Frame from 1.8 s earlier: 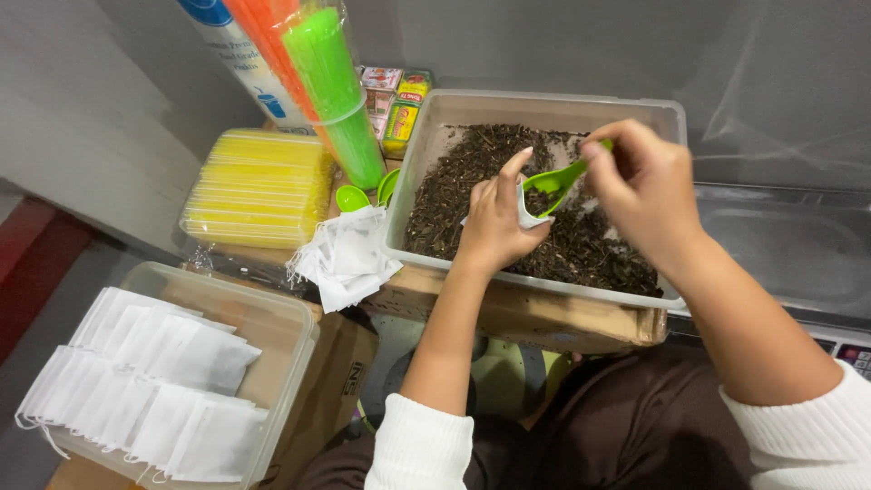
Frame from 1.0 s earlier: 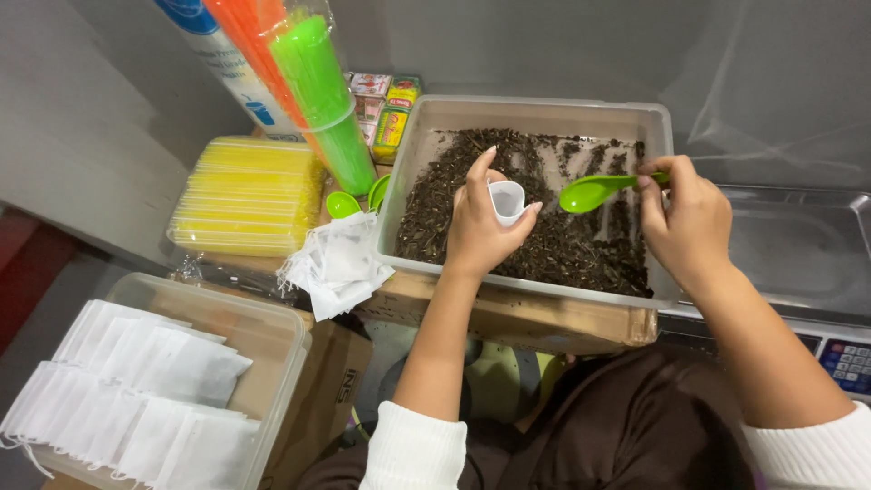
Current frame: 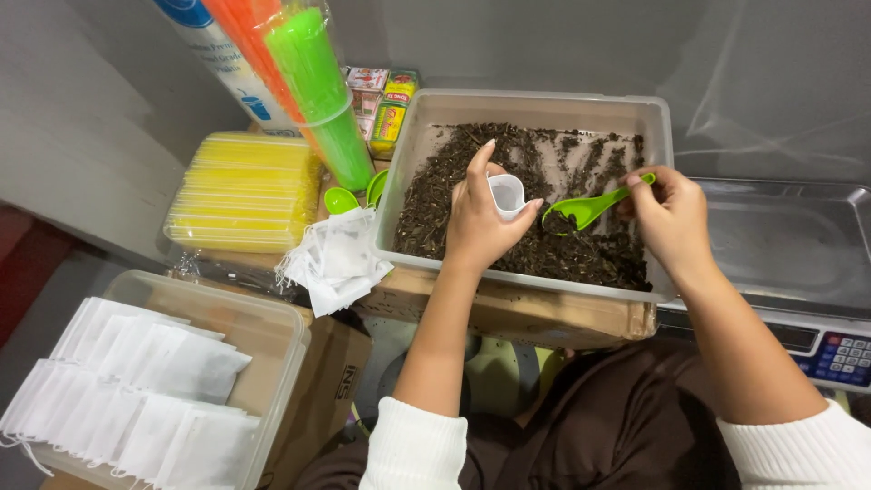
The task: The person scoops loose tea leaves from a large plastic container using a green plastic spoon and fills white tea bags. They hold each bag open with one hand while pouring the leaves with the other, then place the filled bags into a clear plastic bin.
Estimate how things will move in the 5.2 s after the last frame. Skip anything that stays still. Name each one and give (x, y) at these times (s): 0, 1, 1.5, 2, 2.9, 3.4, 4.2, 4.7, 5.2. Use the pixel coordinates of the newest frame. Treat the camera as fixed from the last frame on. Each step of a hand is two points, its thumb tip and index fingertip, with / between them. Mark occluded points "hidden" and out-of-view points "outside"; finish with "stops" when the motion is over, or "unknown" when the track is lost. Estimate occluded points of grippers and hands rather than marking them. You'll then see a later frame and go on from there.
green plastic spoon: (593, 207) (561, 168) (567, 168) (569, 162) (573, 159) (569, 169) (586, 163) (578, 193) (558, 181)
white drawstring tea bag: (506, 199) (519, 210) (524, 214) (526, 218) (529, 215) (529, 217) (533, 214) (533, 202) (528, 211)
left hand: (534, 207)/(490, 146) (544, 217)/(505, 151) (549, 219)/(505, 145) (549, 219)/(507, 146) (547, 216)/(507, 144) (547, 216)/(518, 154) (529, 192)/(516, 173) (516, 182)/(519, 188) (507, 182)/(511, 185)
right hand: (635, 179)/(623, 181) (594, 127)/(588, 142) (607, 126)/(596, 139) (616, 125)/(603, 136) (619, 138)/(608, 142) (614, 148)/(603, 150) (636, 172)/(625, 168) (574, 170)/(560, 168) (525, 206)/(533, 187)

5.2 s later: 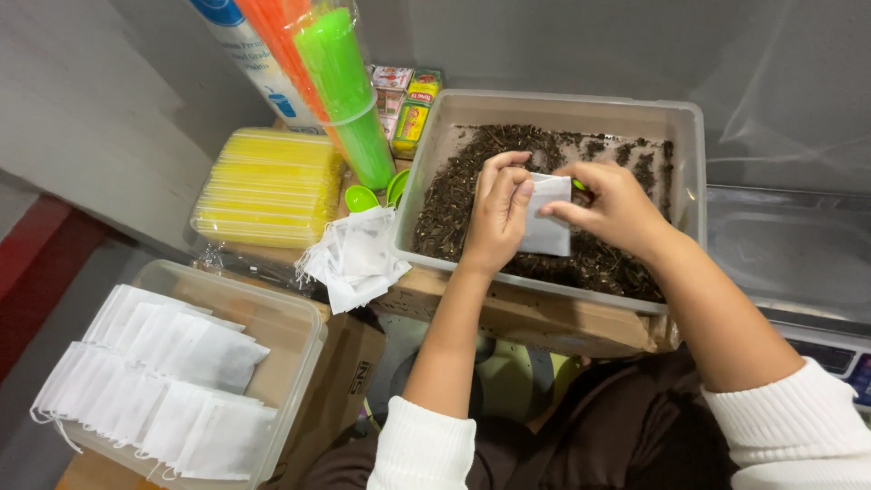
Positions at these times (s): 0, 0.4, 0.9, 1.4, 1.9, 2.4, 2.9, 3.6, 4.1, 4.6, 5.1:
green plastic spoon: (580, 184) (591, 193) (609, 201) (682, 187) (632, 198) (642, 266) (654, 275) (623, 250) (621, 263) (648, 248) (656, 236)
white drawstring tea bag: (547, 214) (545, 209) (537, 196) (523, 212) (520, 219) (523, 222) (525, 224) (522, 220) (525, 224) (518, 220) (538, 218)
left hand: (527, 183)/(531, 186) (529, 184)/(532, 190) (568, 229)/(521, 153) (524, 225)/(516, 172) (523, 238)/(509, 179) (524, 240)/(513, 180) (526, 240)/(515, 184) (530, 236)/(511, 176) (530, 239)/(513, 182) (538, 230)/(503, 171) (563, 236)/(535, 164)
right hand: (544, 209)/(553, 189) (547, 203)/(551, 167) (558, 197)/(556, 192) (683, 152)/(654, 140) (619, 168)/(622, 161) (624, 226)/(620, 224) (649, 234)/(652, 229) (667, 204)/(668, 209) (649, 220)/(649, 224) (705, 193)/(696, 210) (715, 186)/(702, 209)

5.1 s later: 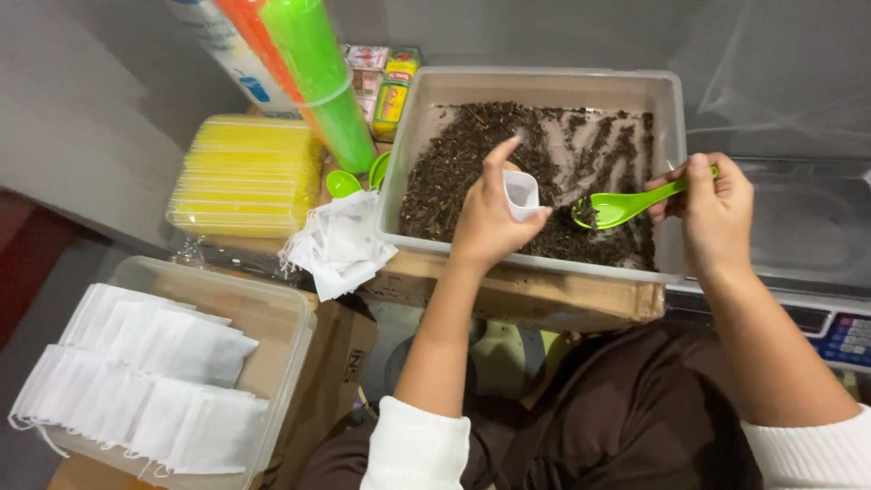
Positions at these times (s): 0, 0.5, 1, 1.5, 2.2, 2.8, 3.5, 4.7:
green plastic spoon: (637, 203) (571, 162) (629, 165) (632, 214) (644, 252) (615, 263) stops
white drawstring tea bag: (520, 196) (524, 204) (519, 208) (527, 191) (529, 199) (533, 204) (549, 166) (545, 194)
left hand: (545, 213)/(515, 140) (549, 219)/(507, 141) (517, 197)/(509, 166) (500, 193)/(509, 190) (509, 185)/(508, 182) (517, 185)/(514, 182) (536, 213)/(504, 143) (517, 193)/(497, 167)
right hand: (694, 155)/(682, 179) (613, 115)/(603, 135) (681, 155)/(667, 153) (656, 217)/(646, 209) (655, 250)/(659, 238) (562, 236)/(582, 175) (548, 182)/(554, 171) (528, 212)/(533, 194)

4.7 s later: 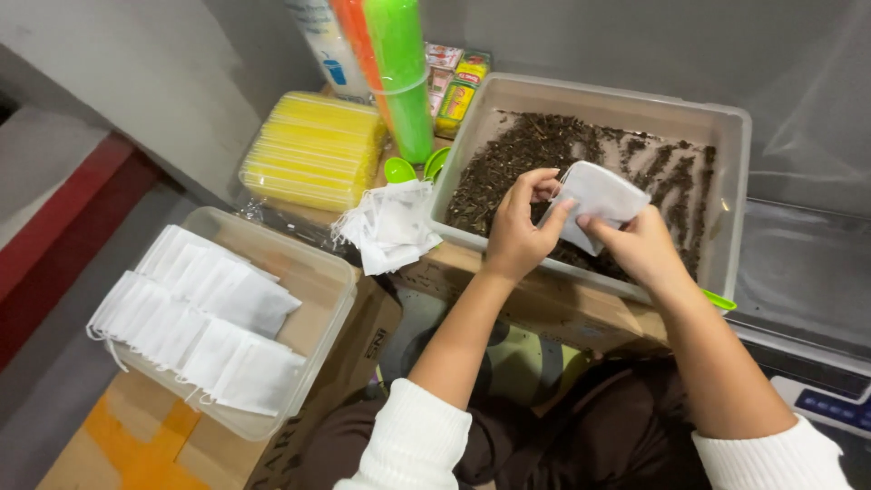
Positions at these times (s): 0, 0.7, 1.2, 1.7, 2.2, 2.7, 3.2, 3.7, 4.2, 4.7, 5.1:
white drawstring tea bag: (596, 206) (332, 257) (261, 303) (257, 295) (251, 296) (271, 301) stops
white drawstring tea bag: (396, 220) (396, 220) (396, 220) (396, 220) (396, 220) (372, 215) (390, 206) (422, 223) (574, 186) (573, 198) (578, 195)
left hand: (570, 200)/(555, 173) (302, 311)/(235, 305) (198, 417)/(172, 386) (202, 413)/(179, 379) (189, 412)/(168, 381) (192, 415)/(173, 378) (236, 360)/(227, 339) (415, 222)/(384, 206) (567, 176)/(575, 172) (570, 194)/(575, 190) (566, 195)/(565, 194)
right hand: (575, 221)/(583, 204) (339, 273)/(333, 245) (276, 309)/(254, 266) (281, 319)/(281, 311) (282, 319)/(262, 315) (371, 229)/(374, 219) (409, 223)/(408, 224) (442, 261)/(455, 264) (599, 183)/(592, 166) (592, 202)/(583, 195) (611, 197)/(594, 196)

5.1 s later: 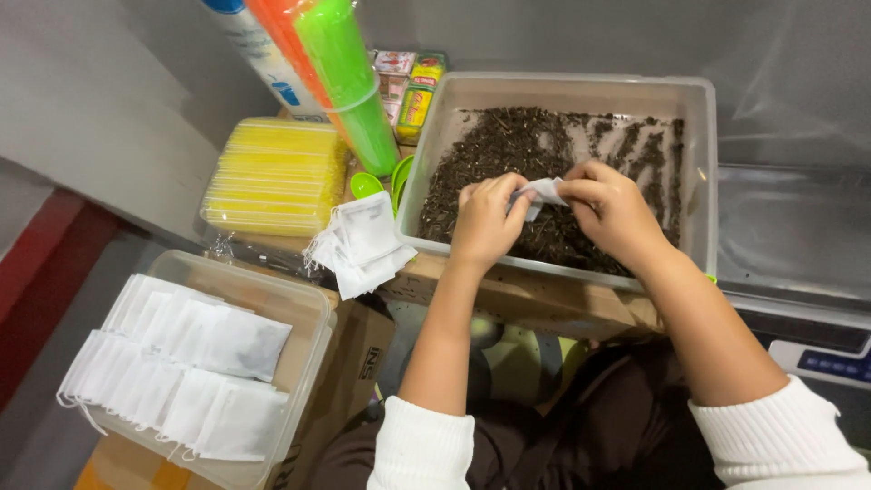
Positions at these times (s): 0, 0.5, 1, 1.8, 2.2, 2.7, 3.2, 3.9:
green plastic spoon: (709, 278) (709, 278) (709, 278) (709, 278) (709, 278) (709, 278) (709, 278) (666, 214)
white drawstring tea bag: (542, 195) (548, 186) (547, 185) (543, 211) (542, 212) (536, 218) (499, 198) (514, 203)
left hand: (530, 196)/(529, 194) (528, 200)/(532, 177) (532, 214)/(522, 144) (556, 244)/(549, 177) (547, 246)/(550, 172) (543, 246)/(547, 185) (525, 194)/(499, 170) (536, 203)/(513, 173)
right hand: (575, 193)/(557, 194) (574, 191)/(568, 175) (569, 181)/(578, 186) (562, 210)/(549, 202) (550, 219)/(546, 214) (543, 221)/(545, 211) (606, 183)/(604, 163) (688, 213)/(692, 210)

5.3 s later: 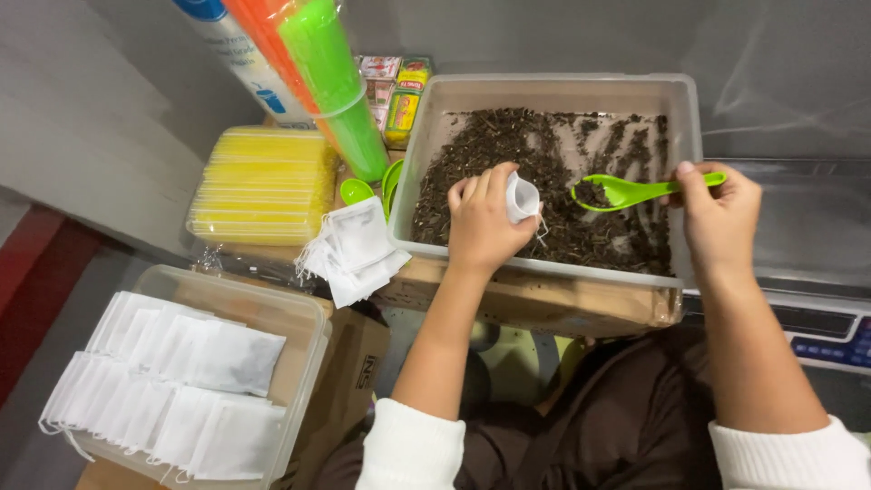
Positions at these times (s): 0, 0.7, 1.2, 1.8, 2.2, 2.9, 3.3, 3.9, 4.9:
green plastic spoon: (641, 192) (658, 195) (614, 196) (581, 197) (614, 195) (632, 233) (642, 229) (654, 198) (594, 201)
white drawstring tea bag: (521, 199) (554, 205) (545, 207) (550, 212) (549, 206) (552, 209) (553, 208) (559, 210) (506, 193)
left hand: (535, 213)/(516, 172) (562, 221)/(548, 161) (567, 235)/(553, 156) (574, 222)/(546, 154) (574, 218)/(538, 156) (570, 221)/(540, 162) (569, 222)/(542, 161) (574, 229)/(554, 162) (530, 194)/(490, 154)
right hand: (683, 166)/(677, 178) (714, 164)/(698, 183) (638, 160)/(632, 180) (578, 184)/(591, 191) (630, 220)/(633, 214) (643, 216)/(651, 222) (667, 208)/(668, 215) (705, 160)/(686, 181) (627, 169)/(620, 180)

